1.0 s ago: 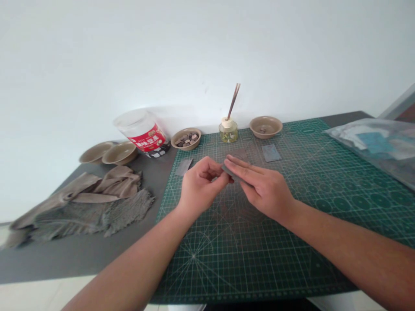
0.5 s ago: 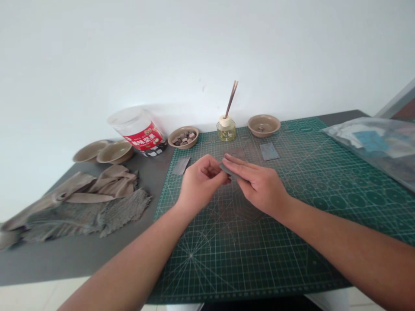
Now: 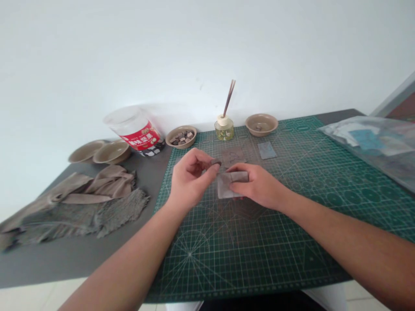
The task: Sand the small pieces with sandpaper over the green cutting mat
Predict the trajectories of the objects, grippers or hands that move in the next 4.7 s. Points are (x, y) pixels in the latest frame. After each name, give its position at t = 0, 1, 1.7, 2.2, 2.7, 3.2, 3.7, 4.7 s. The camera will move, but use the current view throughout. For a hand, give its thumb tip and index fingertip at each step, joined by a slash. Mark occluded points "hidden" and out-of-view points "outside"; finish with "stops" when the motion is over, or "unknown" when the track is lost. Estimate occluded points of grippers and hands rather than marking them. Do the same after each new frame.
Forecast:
small dark brown piece: (217, 163) (236, 182) (235, 182) (238, 181) (239, 181) (236, 180) (238, 179) (233, 182)
left hand: (220, 167)/(212, 167) (232, 188)/(234, 179) (231, 195)/(228, 183) stops
right hand: (230, 186)/(225, 179) (240, 186)/(241, 184) (237, 188)/(238, 189) (239, 187)/(243, 192) stops

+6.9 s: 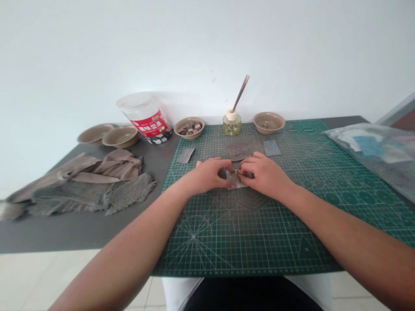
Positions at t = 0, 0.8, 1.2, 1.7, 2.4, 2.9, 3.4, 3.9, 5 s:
folded gray sandpaper: (235, 180) (238, 178) (242, 181) (245, 178) (255, 159) (252, 166) (251, 167) (249, 169) (249, 172)
small dark brown piece: (239, 173) (226, 158) (225, 157) (226, 159) (237, 163) (237, 169) (238, 170) stops
left hand: (236, 187)/(232, 175) (229, 164)/(230, 161) (227, 161)/(226, 159) (229, 164)/(225, 158) (238, 169)/(237, 164) (243, 177)/(235, 169) (242, 178)/(238, 169) (240, 179)/(239, 171) (239, 181)/(241, 172)
right hand: (240, 180)/(245, 183) (236, 180)/(235, 163) (240, 187)/(238, 181) (244, 186)/(240, 178) (247, 164)/(248, 166) (244, 173)/(242, 171) (245, 173)/(243, 175) (245, 176)/(240, 176) (244, 180)/(237, 175)

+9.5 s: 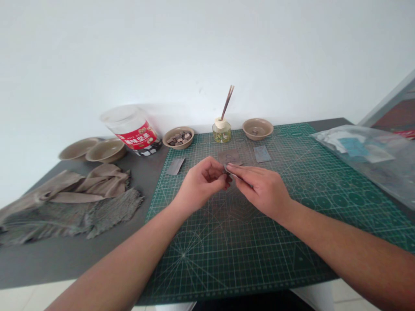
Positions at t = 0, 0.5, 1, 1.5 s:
left hand: (230, 179)/(225, 174) (229, 182)/(220, 181) (230, 179)/(221, 180) (226, 178)/(218, 179)

